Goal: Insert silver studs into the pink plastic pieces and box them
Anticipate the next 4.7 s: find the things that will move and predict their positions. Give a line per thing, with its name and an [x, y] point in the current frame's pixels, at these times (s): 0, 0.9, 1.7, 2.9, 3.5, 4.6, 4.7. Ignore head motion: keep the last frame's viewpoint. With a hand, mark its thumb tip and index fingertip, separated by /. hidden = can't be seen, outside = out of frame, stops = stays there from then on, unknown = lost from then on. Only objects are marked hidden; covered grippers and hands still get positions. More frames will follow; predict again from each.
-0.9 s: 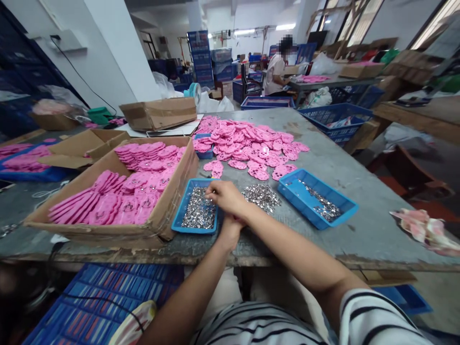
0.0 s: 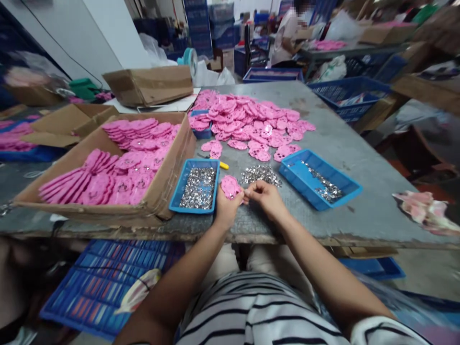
pink plastic piece with studs: [230, 187] [237, 192] [240, 193] [241, 192] [242, 193] [238, 190] [237, 189]
left hand: [246, 192]/[233, 185] [226, 179]/[242, 182] [227, 178]/[247, 182] [249, 199]/[243, 187] [251, 199]/[245, 188] [254, 196]/[240, 187] [253, 196]/[240, 187]
right hand: [240, 190]/[249, 197] [240, 194]/[247, 199] [242, 196]/[248, 200] [291, 171]/[290, 169] [293, 166]/[289, 166] [245, 191]/[255, 198] [244, 192]/[254, 198]

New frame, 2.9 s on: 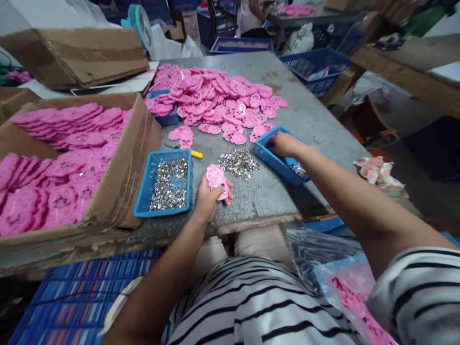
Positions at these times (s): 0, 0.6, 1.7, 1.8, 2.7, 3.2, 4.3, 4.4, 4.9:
pink plastic piece with studs: [217, 181] [218, 183] [213, 179] [212, 179] [212, 179] [219, 184] [223, 188] stops
left hand: [227, 188]/[219, 176] [227, 188]/[221, 176] [231, 184]/[215, 176] [230, 184]/[216, 176] [228, 184]/[215, 177] [221, 184]/[222, 174] [223, 186]/[229, 169] [224, 188]/[229, 171] [234, 194]/[230, 177]
right hand: [268, 151]/[266, 149] [268, 145]/[265, 147] [219, 181]/[232, 186] [218, 182]/[231, 186] [219, 185]/[228, 187] [227, 178]/[230, 185] [226, 188]/[232, 193] stops

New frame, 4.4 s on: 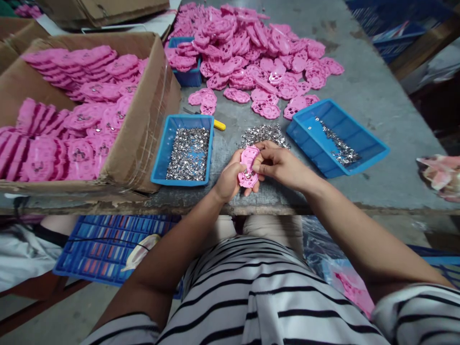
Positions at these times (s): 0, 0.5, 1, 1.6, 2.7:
pink plastic piece with studs: [249, 167] [249, 167] [255, 167] outside [12, 137]
left hand: [252, 167]/[257, 148] [261, 175]/[257, 155] [263, 182]/[257, 161] outside [1, 150]/outside
right hand: [250, 168]/[257, 173] [253, 168]/[258, 176] [268, 159]/[265, 165] [261, 165]/[260, 167] [262, 169]/[260, 173]

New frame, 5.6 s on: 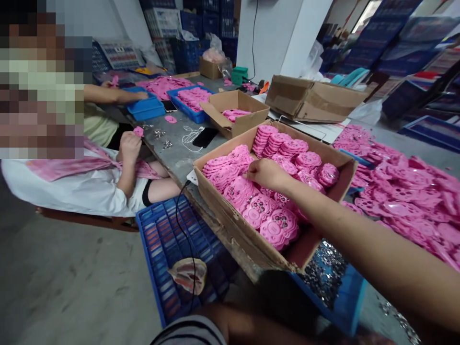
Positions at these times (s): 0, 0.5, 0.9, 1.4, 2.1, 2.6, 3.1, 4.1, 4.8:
pink plastic piece with studs: [243, 178] [313, 207] outside outside outside outside outside outside outside
right hand: [243, 175]/[247, 179] [312, 188]/[334, 198] outside outside outside outside outside outside outside

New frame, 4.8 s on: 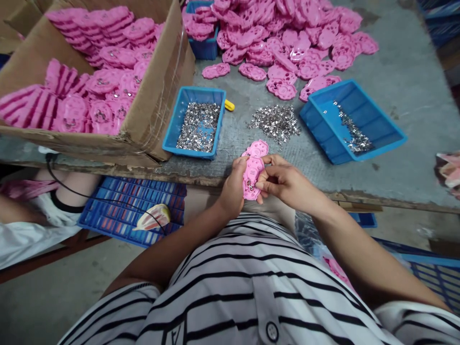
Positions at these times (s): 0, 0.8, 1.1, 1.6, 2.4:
pink plastic piece with studs: [252, 178] [253, 179] [244, 172] [101, 106] [56, 100]
left hand: [250, 153]/[254, 160] [254, 164]/[253, 162] [259, 186]/[250, 162] [97, 118]/[92, 79] [73, 117]/[56, 101]
right hand: [255, 182]/[264, 195] [254, 181]/[262, 183] [265, 169]/[267, 168] [273, 166]/[274, 168] [274, 167]/[271, 169]

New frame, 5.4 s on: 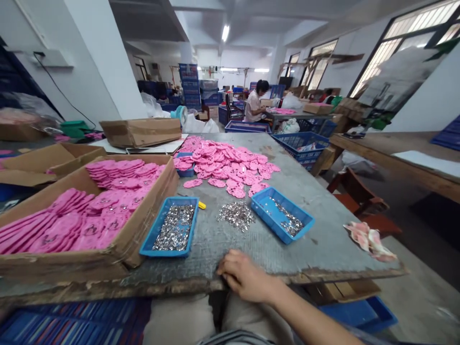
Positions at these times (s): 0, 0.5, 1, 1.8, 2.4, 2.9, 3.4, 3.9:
pink plastic piece: hidden hidden outside [108, 282] [152, 266] [164, 258] [148, 255] [193, 246]
right hand: [224, 274]/[215, 276] [225, 274]/[215, 277] [180, 261]/[172, 245] [173, 236]/[173, 235] [174, 227]/[172, 229] [178, 220]/[182, 217] [203, 226]/[203, 223] [212, 240]/[216, 235]

